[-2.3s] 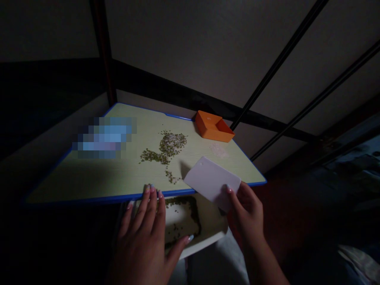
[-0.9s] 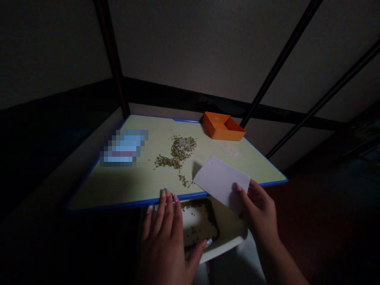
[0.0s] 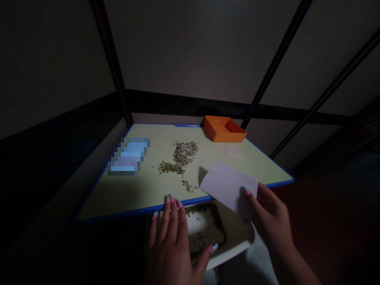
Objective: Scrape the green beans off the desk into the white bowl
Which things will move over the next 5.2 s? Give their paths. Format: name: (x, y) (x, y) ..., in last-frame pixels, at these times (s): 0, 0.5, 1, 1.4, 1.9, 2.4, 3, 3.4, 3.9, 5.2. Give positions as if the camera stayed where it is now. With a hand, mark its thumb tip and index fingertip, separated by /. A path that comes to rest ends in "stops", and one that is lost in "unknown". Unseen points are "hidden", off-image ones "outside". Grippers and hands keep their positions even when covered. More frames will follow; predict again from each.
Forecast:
white plastic scraper: (229, 188) (227, 187) (228, 188) (230, 192) (208, 217) (208, 213) (214, 211) (216, 219) (214, 213) (211, 203)
right hand: (243, 189)/(243, 184) (241, 187)/(241, 184) (243, 190)/(244, 184) (245, 204)/(244, 199) (235, 240)/(221, 231) (233, 233)/(225, 229) (240, 236)/(229, 224) (245, 242)/(235, 233) (239, 234)/(230, 227) (234, 224)/(224, 215)

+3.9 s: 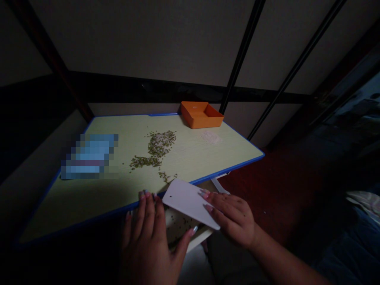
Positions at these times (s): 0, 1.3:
white plastic scraper: (189, 202) (187, 192)
right hand: (214, 216)/(206, 211) (209, 207)/(200, 202)

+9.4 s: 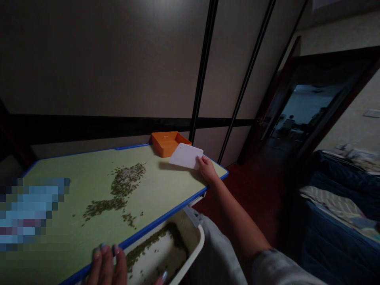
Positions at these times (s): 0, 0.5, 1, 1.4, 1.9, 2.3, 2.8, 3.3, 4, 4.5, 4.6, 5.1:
white plastic scraper: (186, 156) (183, 160) (183, 168) (164, 183) (161, 188) (161, 189) (159, 189) (159, 189) (160, 190) (161, 192) (161, 193) (159, 195)
right hand: (196, 155)/(192, 159) (192, 158)/(191, 163) (192, 165)/(192, 163) (172, 175)/(171, 171) (169, 177)/(168, 174) (169, 178)/(167, 175) (168, 179)/(167, 175) (167, 179)/(167, 176) (168, 180)/(167, 177) (169, 180)/(167, 178) (169, 180)/(167, 178) (167, 183)/(168, 181)

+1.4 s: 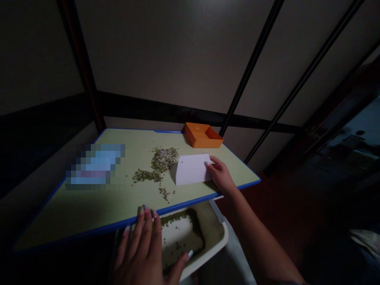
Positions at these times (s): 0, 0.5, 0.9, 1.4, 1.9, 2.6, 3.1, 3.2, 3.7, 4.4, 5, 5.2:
white plastic scraper: (194, 169) (192, 172) (191, 173) (190, 172) (190, 173) (191, 174) (192, 176) (192, 177) (190, 178) stops
right hand: (204, 163)/(202, 160) (202, 165)/(199, 161) (201, 165)/(198, 162) (200, 165)/(198, 162) (200, 166)/(198, 163) (201, 166)/(198, 164) (202, 167)/(198, 165) (202, 167)/(198, 165) (200, 169)/(198, 168) (198, 171)/(200, 172) stops

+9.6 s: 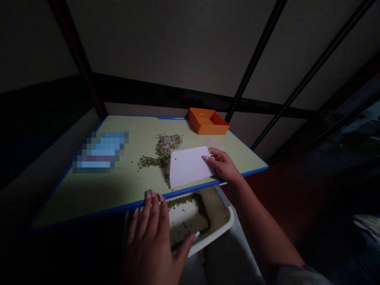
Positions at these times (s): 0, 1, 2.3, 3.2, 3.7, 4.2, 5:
white plastic scraper: (191, 166) (192, 162) (188, 164) (189, 169) (189, 169) (190, 166) (180, 200)
left hand: (192, 232)/(165, 199) (189, 232)/(164, 197) (190, 232)/(165, 200) (190, 232)/(165, 200) (189, 231)/(166, 200) (190, 232)/(166, 200) (185, 233)/(166, 206)
right hand: (203, 158)/(205, 160) (203, 156)/(206, 157) (201, 159)/(205, 160) (200, 162)/(205, 163) (200, 164)/(206, 164) (202, 160)/(209, 161) (204, 217)/(194, 210)

